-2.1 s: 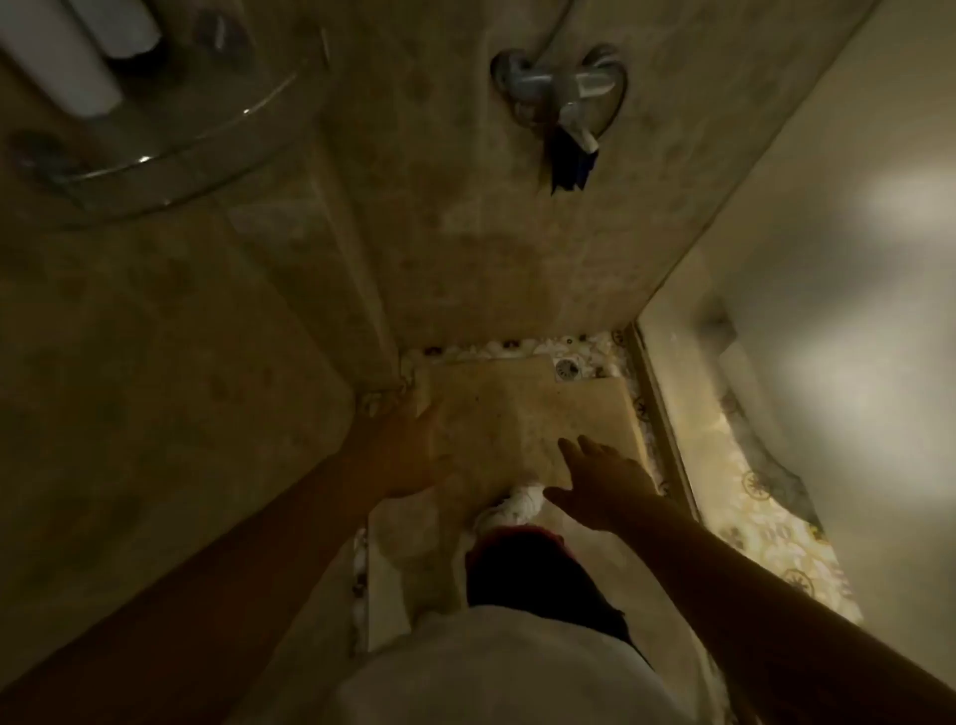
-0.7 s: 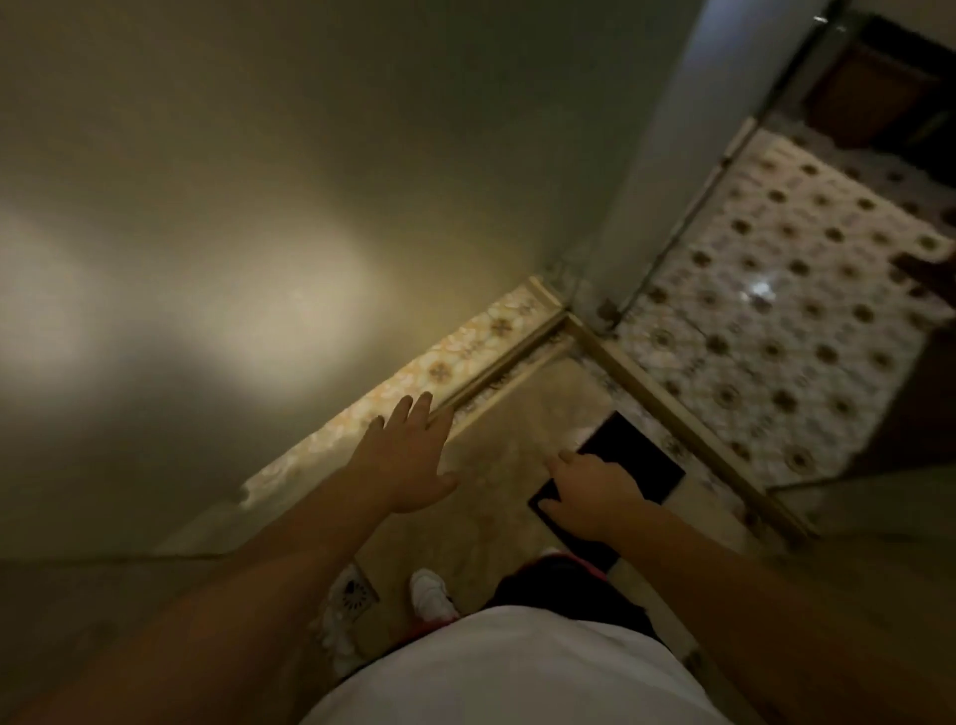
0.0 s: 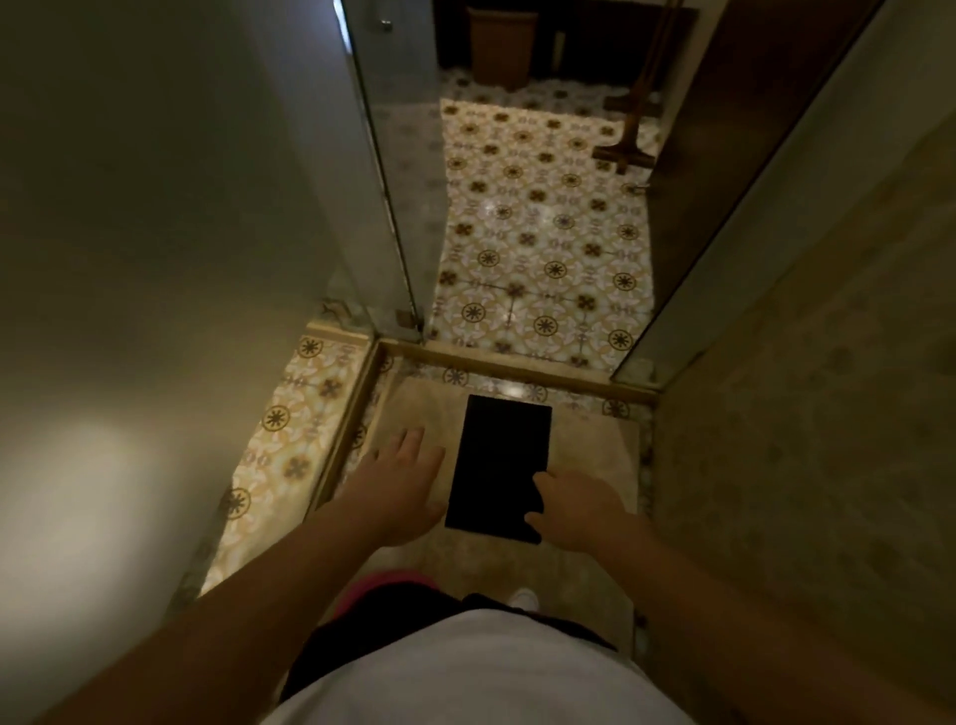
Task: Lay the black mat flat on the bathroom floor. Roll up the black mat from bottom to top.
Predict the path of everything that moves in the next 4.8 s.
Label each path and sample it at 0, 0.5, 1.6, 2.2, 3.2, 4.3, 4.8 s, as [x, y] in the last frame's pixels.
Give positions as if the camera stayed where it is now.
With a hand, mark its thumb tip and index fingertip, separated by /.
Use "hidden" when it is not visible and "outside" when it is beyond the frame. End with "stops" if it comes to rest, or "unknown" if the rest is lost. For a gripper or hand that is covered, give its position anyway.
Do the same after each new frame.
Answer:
left hand: [445, 500]/[442, 438] [447, 462]/[456, 406] [481, 523]/[476, 496] [475, 508]/[478, 499] [475, 515]/[478, 507] [478, 506]/[476, 502] [478, 501]/[474, 500]
right hand: [523, 512]/[538, 491] [525, 497]/[540, 471] [504, 539]/[504, 518] [508, 515]/[511, 509] [522, 525]/[516, 510] [511, 514]/[513, 511] [513, 508]/[515, 512]

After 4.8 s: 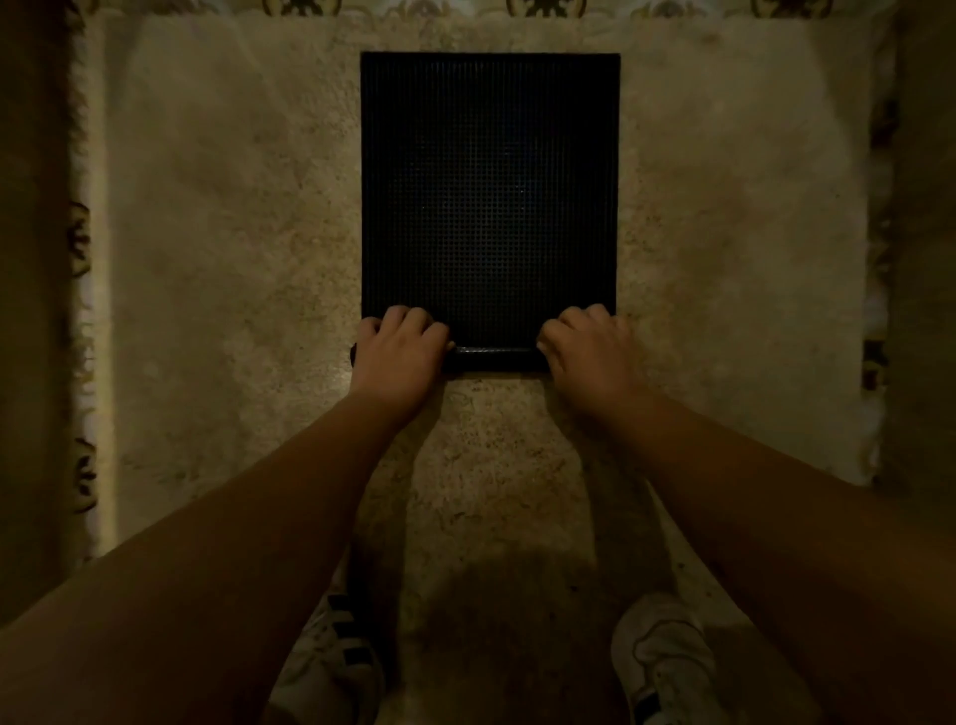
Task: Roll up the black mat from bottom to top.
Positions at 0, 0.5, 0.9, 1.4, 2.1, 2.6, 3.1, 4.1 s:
black rubber mat: [490, 214] [490, 212] [491, 206] [490, 201] [491, 198] [487, 191] [489, 185] [488, 176]
left hand: [444, 343]/[434, 340] [455, 341]/[452, 317] [467, 322]/[445, 274] [468, 302]/[443, 249] [484, 311]/[466, 265] [486, 278]/[460, 229] [488, 309]/[462, 258] [499, 313]/[463, 248]
right hand: [545, 341]/[549, 346] [546, 333]/[556, 312] [534, 310]/[556, 265] [514, 308]/[544, 258] [507, 286]/[535, 236] [504, 303]/[529, 253] [502, 279]/[527, 234] [503, 309]/[548, 226]

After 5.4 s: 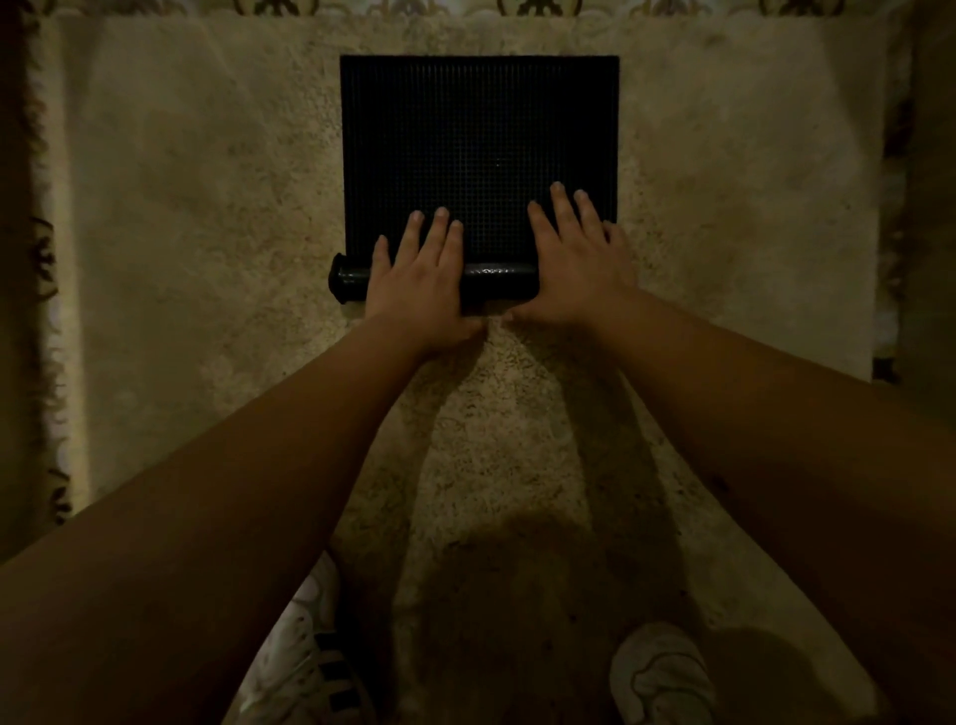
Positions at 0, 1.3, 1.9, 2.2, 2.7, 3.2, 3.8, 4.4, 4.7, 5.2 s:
black rubber mat: [480, 182] [480, 168] [474, 245] [472, 241] [475, 236] [483, 240] [479, 248] [475, 276] [476, 292] [479, 285]
left hand: [489, 312]/[453, 215] [464, 281]/[457, 220] [474, 346]/[457, 281] [473, 329]/[455, 283] [477, 317]/[453, 263] [471, 315]/[445, 262] [473, 311]/[453, 257] [469, 315]/[445, 280] [465, 293]/[442, 303] [464, 252]/[448, 267]
right hand: [502, 318]/[535, 199] [513, 263]/[522, 212] [509, 328]/[513, 288] [507, 321]/[524, 278] [503, 312]/[528, 260] [500, 293]/[527, 272] [497, 285]/[515, 260] [486, 333]/[512, 274] [479, 324]/[506, 275] [501, 254]/[526, 277]

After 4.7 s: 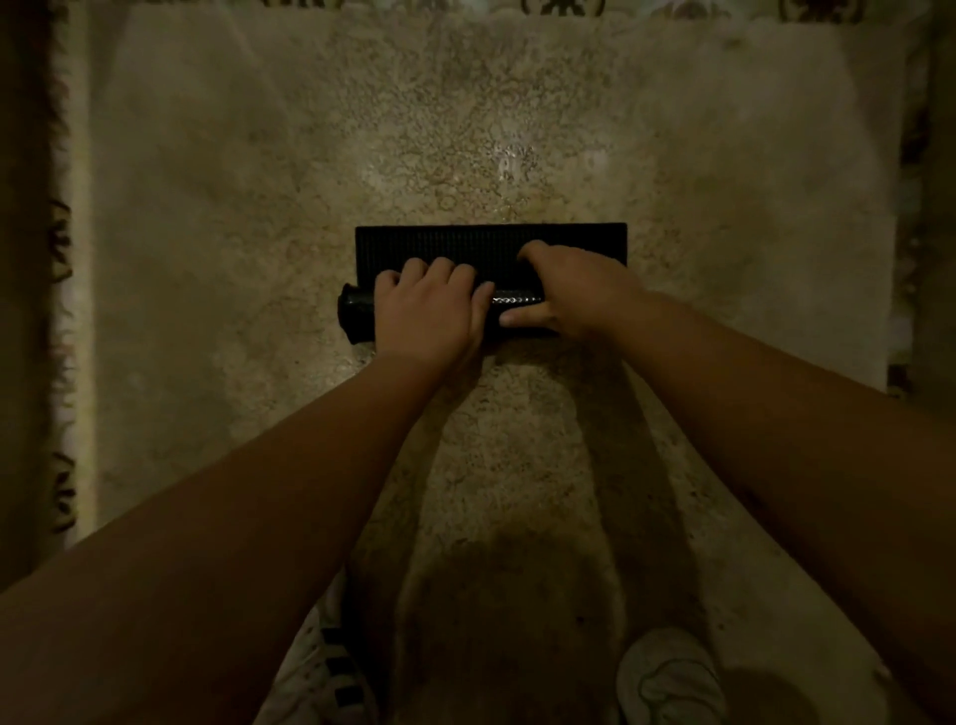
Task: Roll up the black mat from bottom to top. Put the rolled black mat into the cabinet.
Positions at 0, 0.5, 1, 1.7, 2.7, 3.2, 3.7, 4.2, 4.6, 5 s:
black rubber mat: [493, 284] [496, 277] [496, 263] [493, 254] [480, 212] [492, 204] [488, 235] [508, 167] [492, 45] hidden
left hand: [483, 284]/[458, 295] [483, 243]/[465, 259] [490, 207]/[468, 221] [492, 306]/[471, 229] [397, 284]/[398, 167] [377, 230]/[403, 148] [350, 261]/[379, 180] [335, 162]/[348, 143] outside unknown
right hand: [495, 316]/[522, 269] [521, 246]/[543, 272] [518, 204]/[545, 220] [538, 189]/[554, 219] [553, 260]/[560, 173] [580, 247]/[576, 168] [601, 277]/[594, 216] [664, 125]/[676, 99] [736, 20]/outside unknown

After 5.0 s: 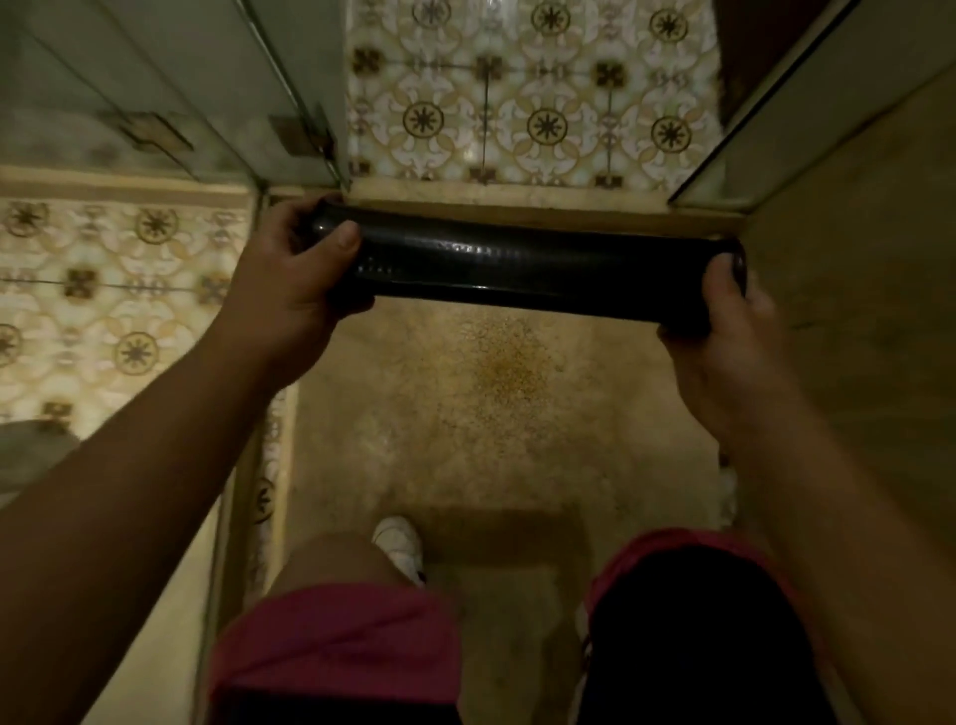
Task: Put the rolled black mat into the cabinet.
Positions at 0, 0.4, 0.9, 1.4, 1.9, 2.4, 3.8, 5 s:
black rubber mat: [523, 269] hidden hidden hidden hidden hidden hidden outside

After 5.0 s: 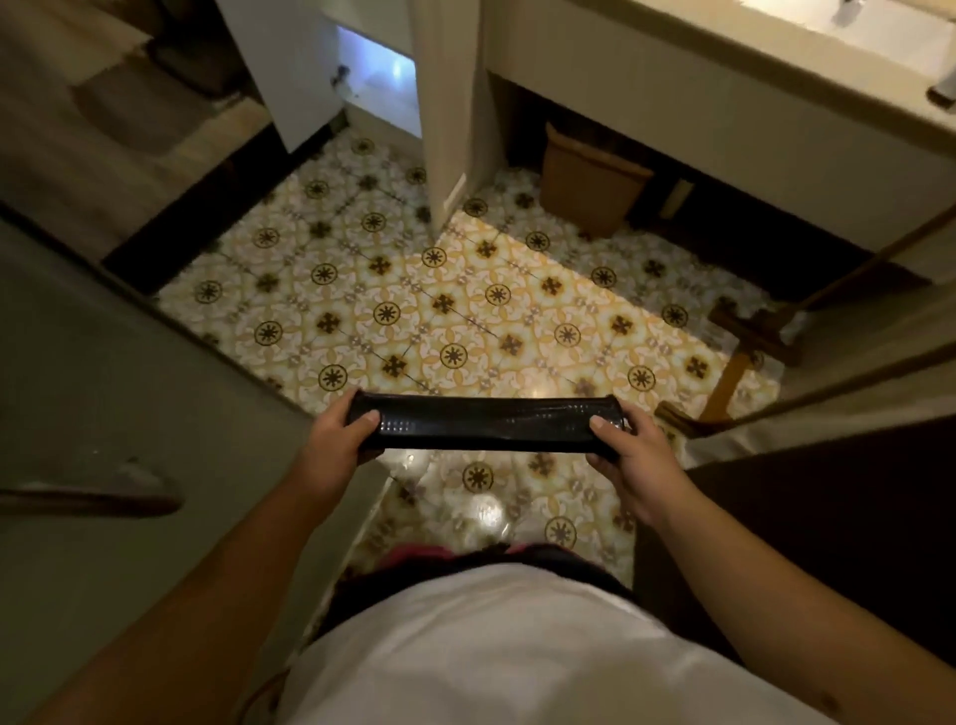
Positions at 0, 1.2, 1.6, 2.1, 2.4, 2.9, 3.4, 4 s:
black rubber mat: [490, 423] [349, 118] [301, 59] [220, 10] outside outside outside outside
left hand: [372, 414]/[374, 394] [266, 147]/[252, 143] [230, 88]/[212, 99] [138, 16]/[126, 30] outside outside outside outside
right hand: [592, 418]/[601, 399] [406, 83]/[401, 78] [348, 16]/[343, 16] outside outside outside outside outside

